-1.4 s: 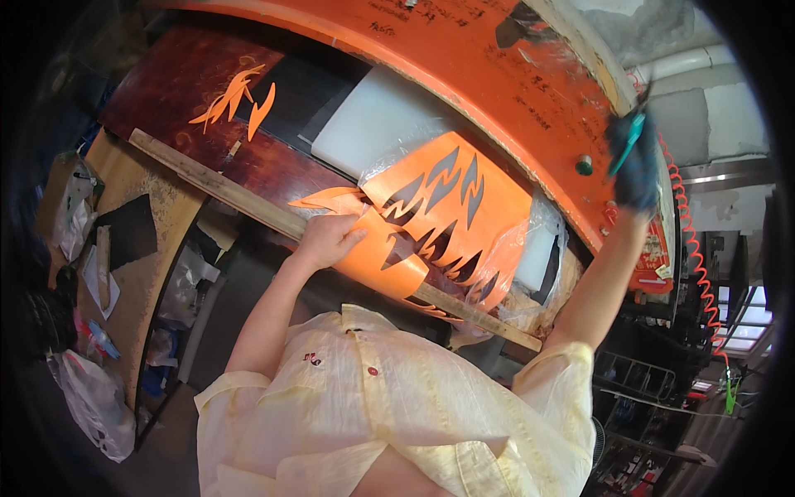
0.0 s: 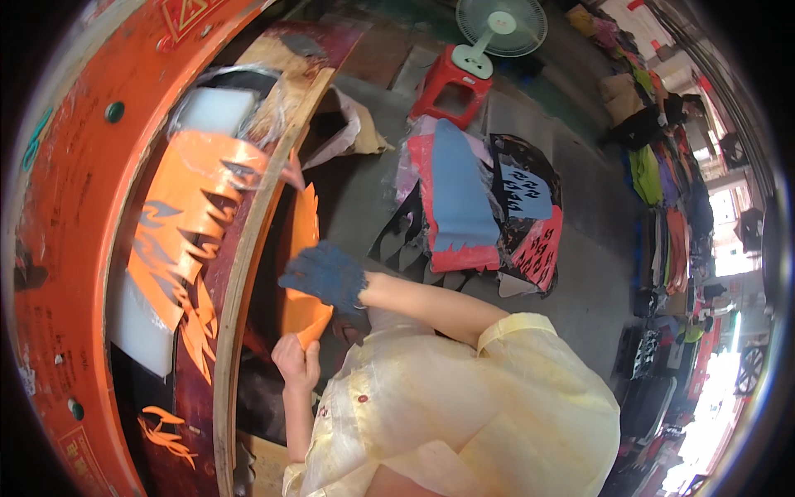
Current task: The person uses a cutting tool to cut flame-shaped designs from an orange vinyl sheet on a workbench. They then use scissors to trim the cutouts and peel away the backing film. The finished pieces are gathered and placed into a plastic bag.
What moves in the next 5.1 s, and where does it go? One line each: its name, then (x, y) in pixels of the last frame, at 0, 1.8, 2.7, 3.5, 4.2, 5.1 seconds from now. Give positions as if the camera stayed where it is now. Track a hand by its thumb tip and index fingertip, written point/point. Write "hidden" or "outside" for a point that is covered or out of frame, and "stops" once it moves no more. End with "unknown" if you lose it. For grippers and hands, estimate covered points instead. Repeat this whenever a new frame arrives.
orange vinyl offcut sheet: (302, 267) (453, 208) (364, 179) stops
clear plastic film strip: (217, 147) (217, 147) (196, 180) (205, 109) (265, 124) (225, 130)
left hand: (312, 343)/(308, 335) (215, 375)/(205, 375) (183, 385)/(181, 385) (173, 138)/(162, 130) (171, 148)/(162, 137) (232, 176)/(208, 147)
right hand: (304, 296)/(281, 281) (413, 217)/(417, 219) (153, 193)/(173, 153) (186, 103)/(184, 105) (288, 90)/(290, 88) (256, 98)/(257, 94)

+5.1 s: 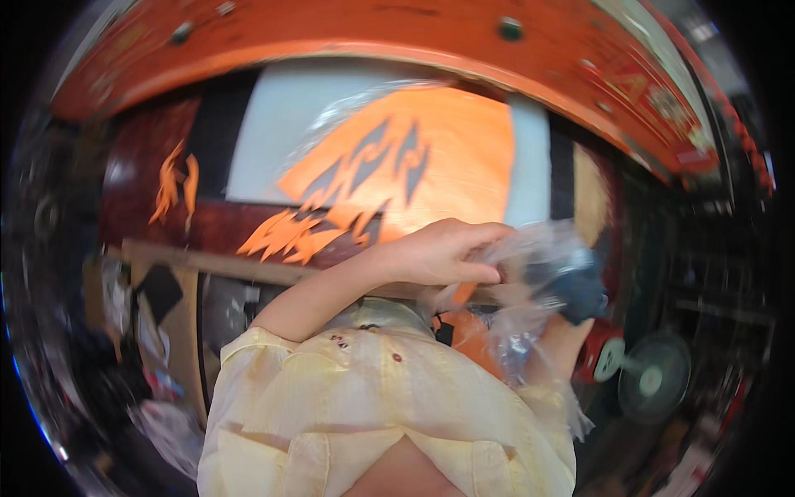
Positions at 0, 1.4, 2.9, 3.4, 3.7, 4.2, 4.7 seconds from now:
clear plastic film strip: (528, 280) (189, 257) stops
large bundle of orange flame cutouts: (288, 236) (246, 256) (239, 249) (201, 253) (209, 269) (205, 264) (224, 278)
left hand: (479, 280)/(506, 236) (269, 262)/(245, 225) (253, 263)/(247, 228) (220, 251)/(233, 228) (235, 268)/(249, 253) (212, 235)/(234, 227) (215, 230)/(241, 217)
right hand: (551, 240)/(554, 237) (297, 248)/(296, 227) (253, 253)/(257, 245) (229, 218)/(233, 212) (214, 219)/(223, 219) (215, 228)/(220, 223) (217, 229)/(221, 222)

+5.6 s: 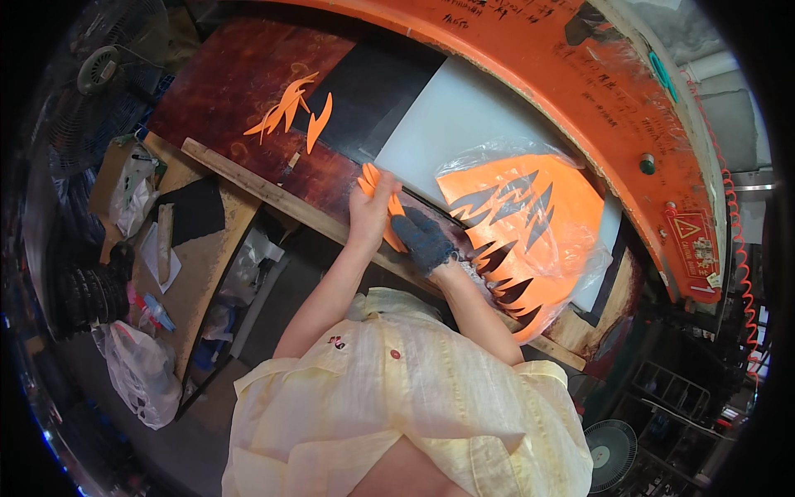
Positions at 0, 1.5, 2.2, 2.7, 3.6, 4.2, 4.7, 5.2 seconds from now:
clear plastic film strip: (553, 242) (566, 231) (527, 232) (418, 206) (326, 208) (318, 230) (272, 219) (240, 190)
large bundle of orange flame cutouts: (383, 205) (424, 191) (393, 175) (369, 164) (307, 152) (300, 174) (260, 184) (240, 159)
left hand: (389, 173)/(391, 180) (437, 207)/(437, 205) (435, 235)/(443, 239) (368, 187)/(374, 162) (306, 188)/(311, 162) (301, 199)/(305, 187) (260, 197)/(269, 193) (241, 175)/(242, 160)
right hand: (397, 227)/(390, 219) (540, 199)/(541, 201) (439, 209)/(434, 197) (438, 222)/(440, 224) (354, 245)/(362, 235) (339, 212)/(333, 203) (294, 215)/(300, 204) (273, 82)/(262, 70)

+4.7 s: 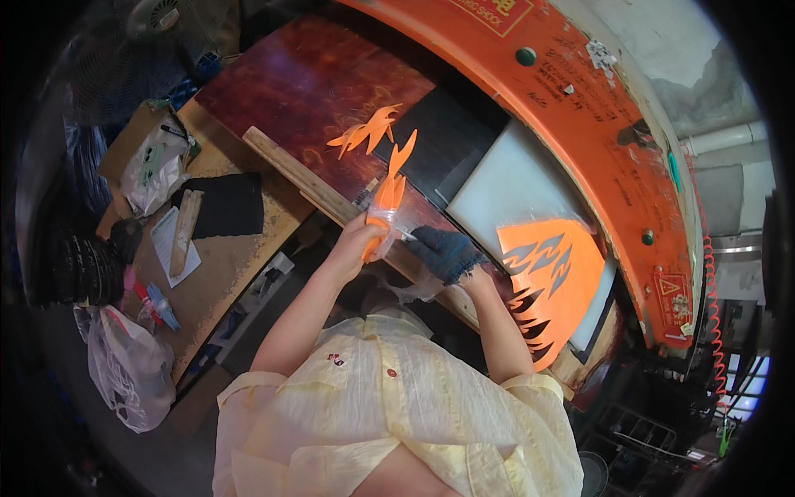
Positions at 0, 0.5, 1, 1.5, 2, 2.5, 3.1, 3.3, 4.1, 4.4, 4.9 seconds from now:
clear plastic film strip: (400, 248) (358, 215) (337, 200) (315, 213) (325, 192) (326, 198) (336, 197) (336, 201) (340, 196) (342, 212) (337, 219)
large bundle of orange flame cutouts: (385, 211) (351, 176) (334, 153) (341, 162) (355, 160) (360, 159) (357, 159) (355, 161) (335, 147) (340, 152) (338, 164)
small bunch of orange flame cutouts: (365, 130) (368, 136) (381, 132) (373, 152) (396, 151) (394, 156) (386, 155) (382, 158) (392, 181) (373, 192) (369, 197)
left hand: (385, 224)/(391, 222) (354, 194)/(349, 177) (338, 170)/(333, 157) (327, 180)/(326, 166) (335, 170)/(336, 164) (342, 169)/(344, 160) (346, 172)/(342, 159) (343, 174)/(340, 161) (343, 164)/(338, 151) (344, 156)/(343, 152) (342, 172)/(335, 168)
right hand: (413, 248)/(413, 238) (397, 111)/(388, 95) (431, 128)/(432, 124) (362, 119)/(365, 118) (401, 117)/(401, 115) (405, 112)/(400, 106) (406, 127)/(406, 119) (395, 130)/(393, 119) (372, 152)/(371, 150) (344, 171)/(348, 156) (346, 169)/(345, 167)

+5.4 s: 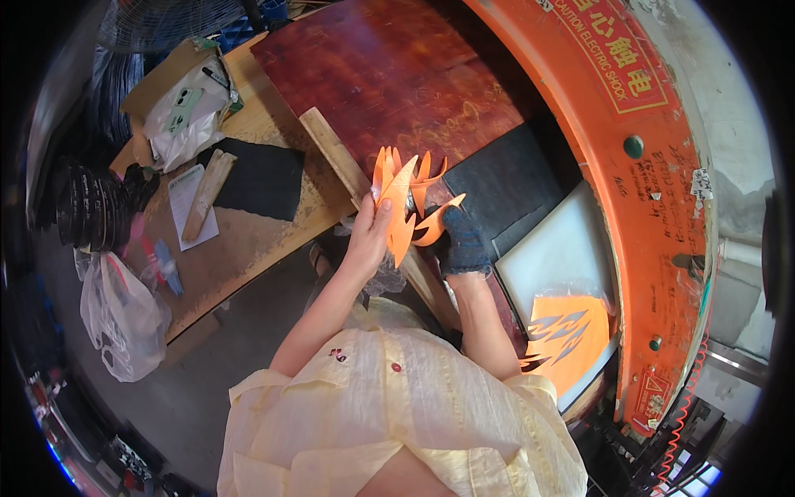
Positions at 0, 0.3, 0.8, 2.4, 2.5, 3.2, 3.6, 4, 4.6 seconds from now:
clear plastic film strip: (385, 276) (388, 280) (380, 276) (426, 283) (426, 283) (429, 285) (430, 274) (432, 262) (434, 250)
large bundle of orange flame cutouts: (391, 201) (404, 202) (391, 203) (425, 203) (424, 203) (413, 201) (421, 205) (417, 207) (477, 221)
small bunch of orange flame cutouts: (429, 221) (422, 226) (396, 221) (462, 208) (463, 208) (450, 211) (447, 217) (452, 228) (485, 235)
left hand: (386, 200)/(392, 187) (399, 208)/(404, 193) (398, 216)/(396, 198) (428, 206)/(432, 204) (426, 206)/(432, 204) (416, 207)/(424, 197) (429, 217)/(429, 200) (423, 216)/(424, 196) (475, 245)/(462, 213)
right hand: (449, 209)/(438, 207) (422, 224)/(422, 220) (403, 211)/(407, 196) (498, 229)/(503, 215) (499, 230)/(503, 213) (486, 236)/(488, 212) (481, 244)/(483, 220) (488, 251)/(492, 230) (499, 282)/(502, 278)

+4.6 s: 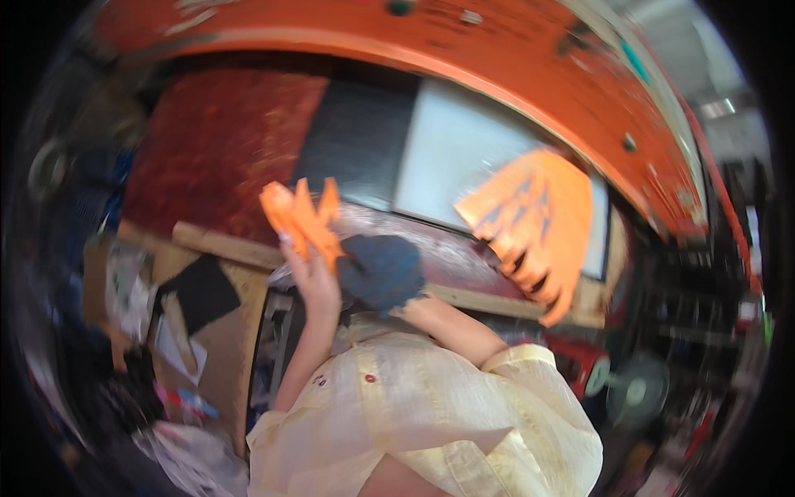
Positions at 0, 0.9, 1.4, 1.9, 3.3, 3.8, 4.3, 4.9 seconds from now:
orange vinyl sheet with flame-shaped holes: (537, 224) (543, 226) (526, 221) (554, 250) (534, 213) (520, 218) stops
clear plastic film strip: (281, 276) (447, 297) (475, 286) (432, 295) (403, 292) (428, 289) (427, 282) (413, 269)
large bundle of orange flame cutouts: (298, 221) (488, 259) (487, 247) (445, 255) (434, 243) (439, 250) (439, 254) (451, 253)
dark metal flame-shaped cutting die: hidden (622, 287) (622, 287) (622, 287) (622, 287) (627, 278) (624, 274) (541, 173)
left hand: (307, 244)/(286, 225) (490, 261)/(487, 248) (498, 254)/(482, 237) (457, 263)/(436, 243) (445, 254)/(430, 243) (452, 255)/(433, 246) (454, 260)/(435, 249) (463, 261)/(449, 243)
right hand: (343, 259)/(349, 251) (576, 284)/(578, 277) (579, 271)/(573, 264) (611, 303)/(609, 292) (520, 235)/(519, 224) (629, 277)/(639, 275) (626, 274)/(624, 271) (537, 185)/(553, 165)

